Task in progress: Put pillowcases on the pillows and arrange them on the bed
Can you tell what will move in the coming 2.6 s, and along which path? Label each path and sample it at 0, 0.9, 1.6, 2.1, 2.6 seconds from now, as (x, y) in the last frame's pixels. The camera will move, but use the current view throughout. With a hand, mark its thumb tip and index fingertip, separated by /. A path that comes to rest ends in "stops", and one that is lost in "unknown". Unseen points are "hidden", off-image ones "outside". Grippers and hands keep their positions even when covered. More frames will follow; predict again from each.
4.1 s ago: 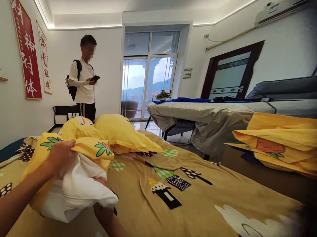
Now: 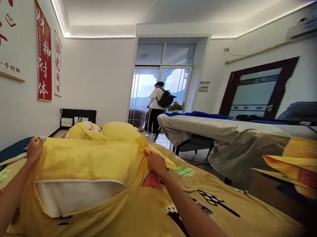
white pillow in yellow pillowcase: (89, 188) (86, 193) (89, 199) (91, 215) (87, 224)
left hand: (43, 140)/(37, 141) (54, 164)/(47, 167) (33, 181)/(31, 185) (33, 184)/(28, 189) unknown
right hand: (146, 152)/(146, 157) (114, 166)/(120, 174) (151, 206)/(147, 203) (157, 212)/(156, 215) (158, 209)/(155, 207)

